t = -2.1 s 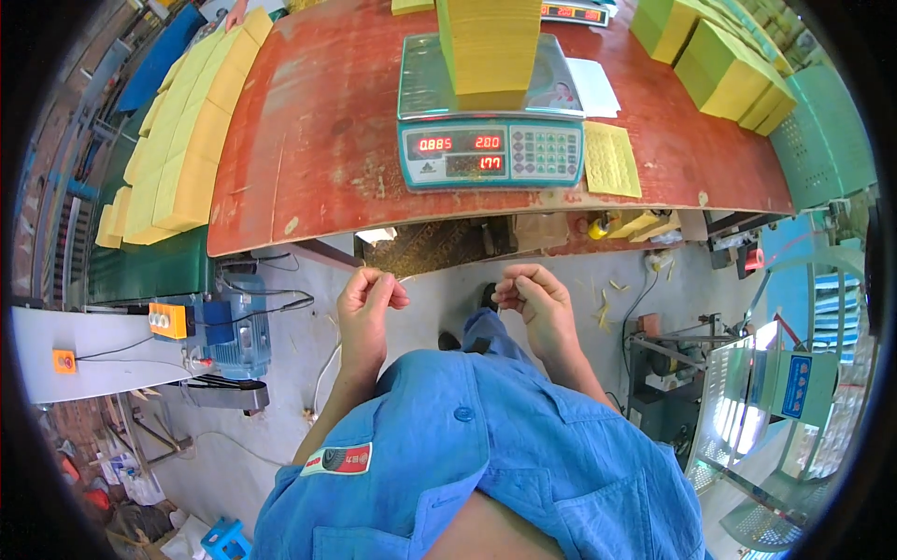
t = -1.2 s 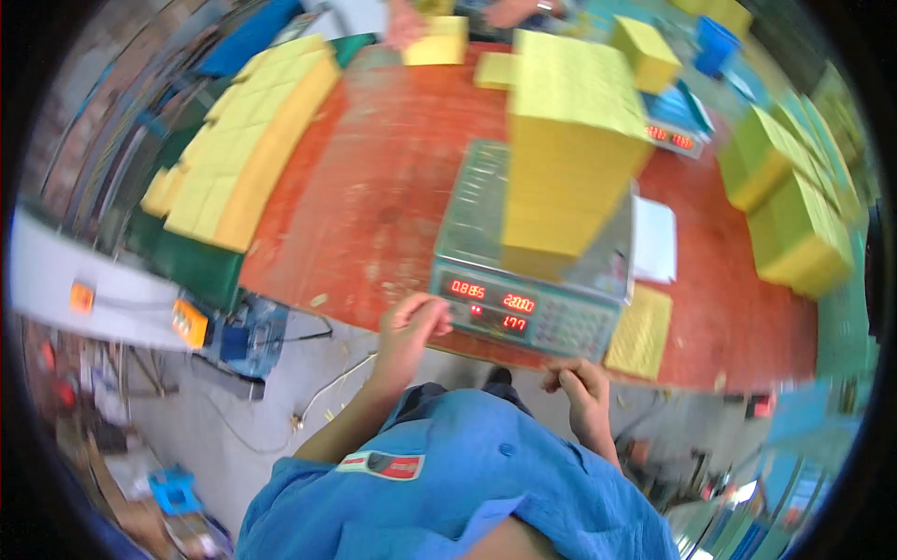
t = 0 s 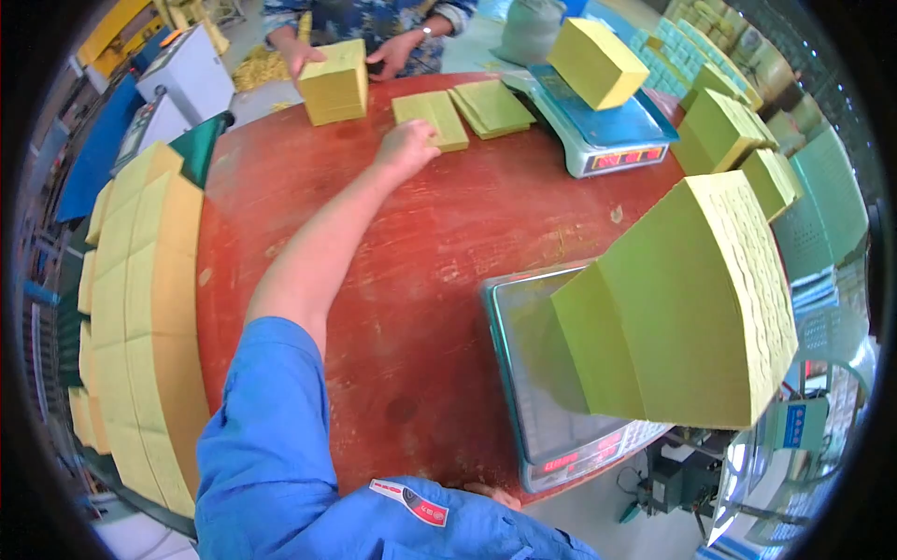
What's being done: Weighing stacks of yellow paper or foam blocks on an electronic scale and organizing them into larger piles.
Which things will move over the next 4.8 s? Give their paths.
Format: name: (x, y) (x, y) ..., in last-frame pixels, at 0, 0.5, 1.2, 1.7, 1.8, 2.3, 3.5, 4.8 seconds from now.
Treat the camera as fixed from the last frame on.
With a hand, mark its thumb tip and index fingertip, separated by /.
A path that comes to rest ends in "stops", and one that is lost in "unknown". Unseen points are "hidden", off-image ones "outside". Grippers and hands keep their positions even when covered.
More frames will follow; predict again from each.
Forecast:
thin bundle of yellow sheets: (430, 118) (439, 116) (428, 382) (458, 509) (462, 521) (769, 462) (767, 276) hidden
left hand: (437, 153)/(432, 141) (441, 135)/(437, 135) (395, 398)/(393, 391) (453, 538)/(440, 534) (437, 542)/(430, 531) (662, 505)/(641, 458) (708, 249)/(685, 290) (476, 554)/outside
right hand: (472, 486)/(469, 467) (473, 479)/(470, 461) (473, 496)/(466, 482) (477, 504)/(468, 493) (483, 510)/(474, 500) (743, 414)/(754, 366) (754, 252)/(748, 219) (683, 443)/(678, 440)

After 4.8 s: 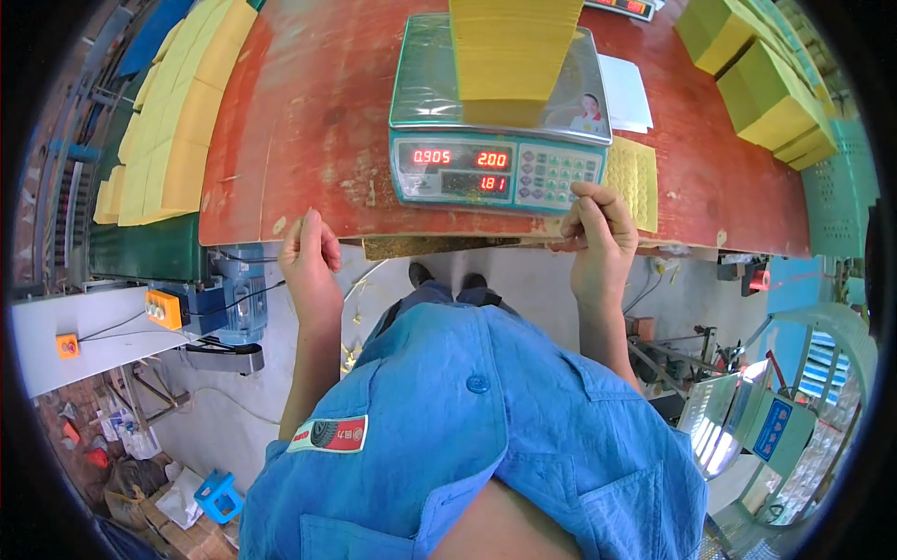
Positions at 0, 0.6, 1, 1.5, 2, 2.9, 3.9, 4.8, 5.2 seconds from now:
tall yellow paper stack: (512, 56) (512, 56) outside (473, 31) (539, 53) (728, 83) (739, 77) stops
left hand: (309, 213)/(324, 245) (324, 135)/(345, 142) outside outside outside (742, 61)/(726, 68) (754, 71)/(740, 54) (181, 222)/(182, 218) (170, 172)/(167, 170)
right hand: (586, 200)/(577, 189) (571, 156)/(560, 144) outside (562, 49)/(543, 41) (560, 152)/(530, 143) (740, 138)/(731, 135) (725, 144)/(726, 139) (227, 230)/(218, 230) (183, 183)/(179, 183)

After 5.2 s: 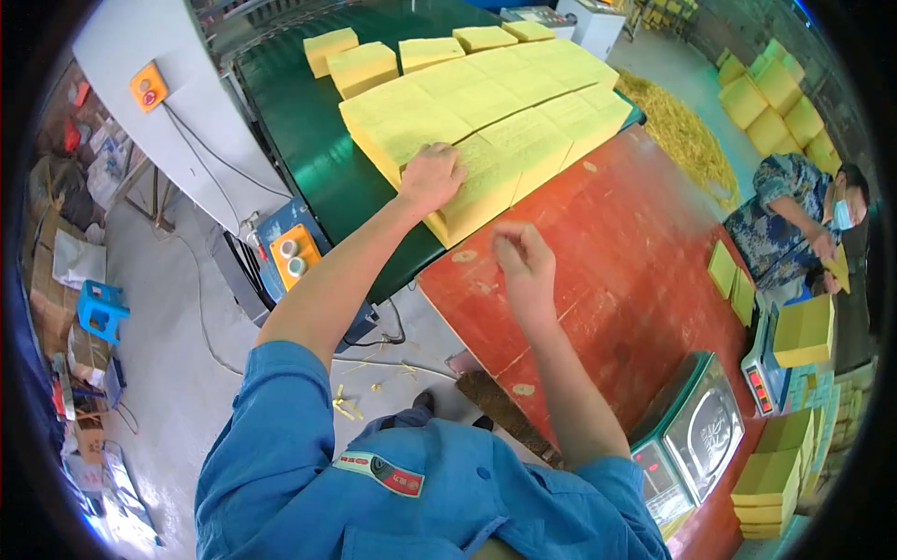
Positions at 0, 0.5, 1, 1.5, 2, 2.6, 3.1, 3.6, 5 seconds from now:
yellow paper block: (469, 189) (457, 191) (473, 213) (556, 410) (571, 413) (738, 411) (735, 426) (734, 427) (721, 427)
left hand: (461, 171)/(454, 160) (461, 172)/(440, 162) (484, 195)/(472, 198) (565, 403)/(556, 368) (566, 392)/(581, 366) (723, 396)/(725, 393) (713, 421)/(714, 405) (708, 451)/(730, 433) (517, 146)/(509, 154)
right hand: (500, 243)/(496, 234) (488, 213)/(493, 194) (506, 265)/(510, 253) (544, 453)/(541, 439) (566, 464)/(569, 442) (755, 444)/(771, 420) (735, 442)/(749, 416) (742, 428)/(752, 410) (565, 180)/(555, 190)

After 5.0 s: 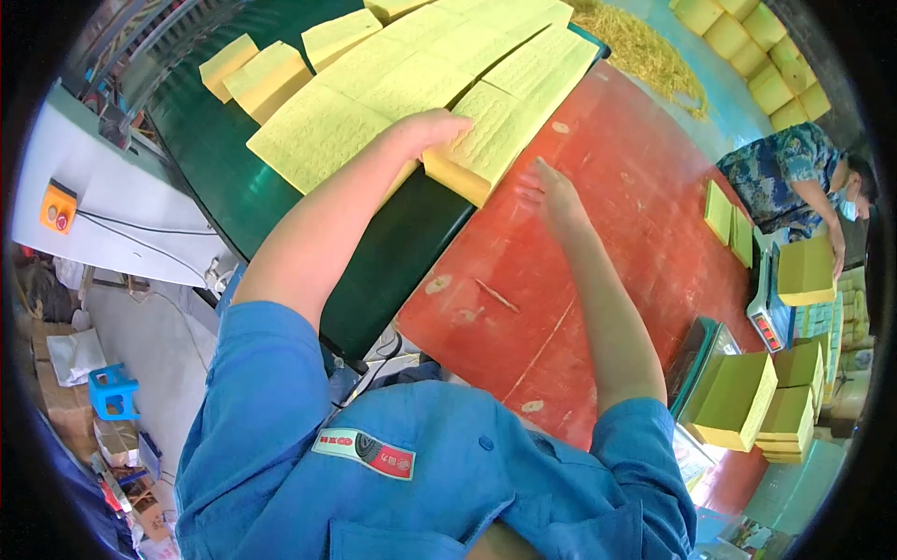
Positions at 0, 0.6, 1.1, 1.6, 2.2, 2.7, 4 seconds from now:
yellow paper block: (474, 140) (505, 172) (583, 379) (577, 420) (556, 439) (560, 439) (778, 413)
left hand: (470, 128)/(462, 135) (504, 164)/(490, 168) (593, 373)/(594, 350) (477, 399)/(463, 383) (533, 445)/(510, 400) (503, 433)/(519, 410) (800, 396)/(777, 371)
right hand: (536, 161)/(525, 168) (549, 195)/(527, 196) (657, 364)/(666, 340) (605, 405)/(603, 384) (581, 432)/(583, 410) (577, 443)/(564, 429) (769, 408)/(762, 394)

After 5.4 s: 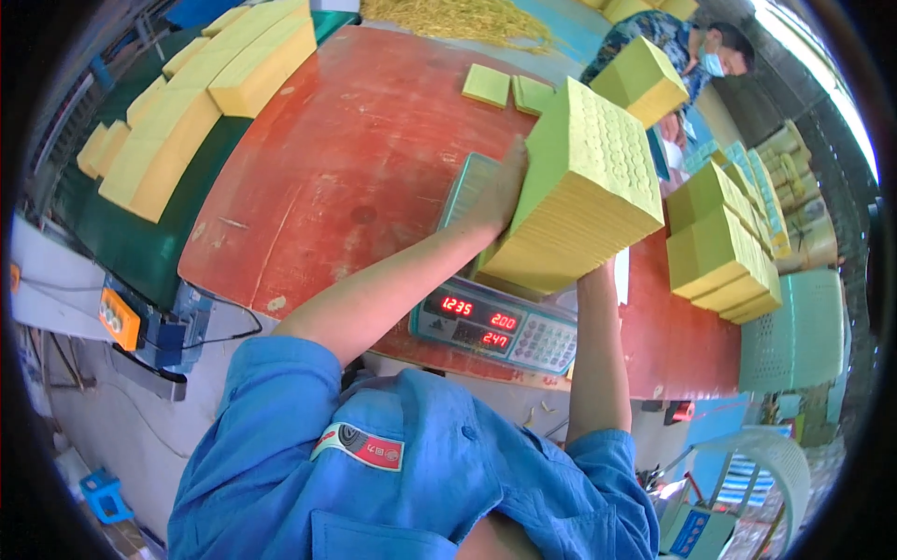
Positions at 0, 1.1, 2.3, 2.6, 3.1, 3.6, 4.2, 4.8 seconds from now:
thin bundle of yellow sheets: (486, 85) (486, 85) (486, 85) (486, 85) (486, 85) (486, 87) (484, 85) (347, 258)
left hand: (515, 147)/(538, 157) (326, 370)/(339, 368) (169, 246)/(180, 244) (220, 155)/(229, 157) (444, 110)/(446, 107) (478, 104)/(477, 94) (478, 84)/(476, 85) (311, 290)/(310, 288)
right hand: (603, 209)/(584, 198) (564, 443)/(561, 432) (301, 338)/(292, 333) (309, 314)/(307, 305) (347, 327)/(349, 312) (328, 336)/(337, 321) (326, 329)/(336, 316) (360, 316)/(363, 302)

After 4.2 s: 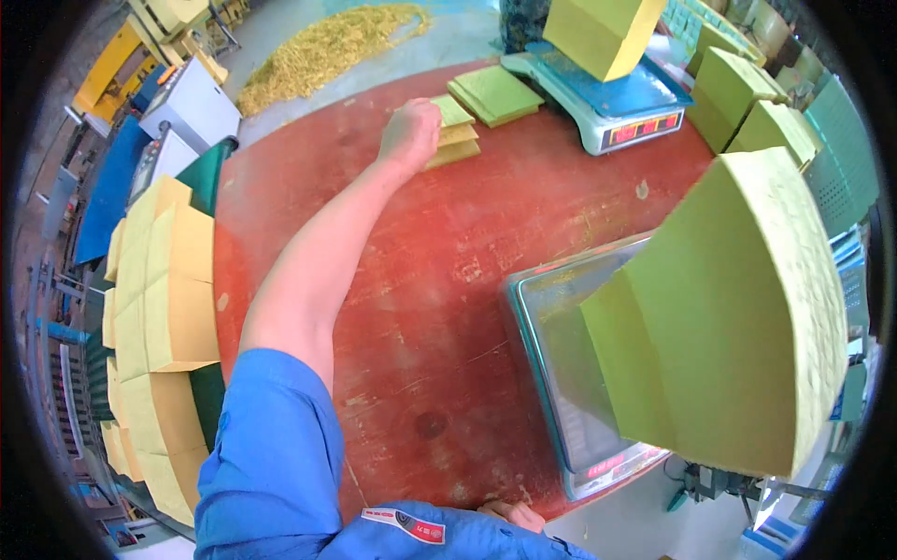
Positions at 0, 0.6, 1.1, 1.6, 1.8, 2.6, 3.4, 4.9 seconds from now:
thin bundle of yellow sheets: (446, 120) (465, 488) (509, 537) hidden (849, 265) (830, 301) hidden (843, 303)
left hand: (439, 125)/(436, 127) (445, 516)/(443, 518) (474, 557)/(475, 542) (839, 425)/(788, 423) (813, 262)/(768, 310) (794, 303)/(745, 372) (429, 519)/(444, 530) (809, 367)/(816, 356)
right hand: (480, 525)/(482, 511) (508, 501)/(501, 485) (544, 527)/(531, 505) (862, 327)/(865, 251) (839, 241)/(818, 173) (810, 256)/(800, 209) (558, 508)/(553, 505) (558, 505)/(549, 498)

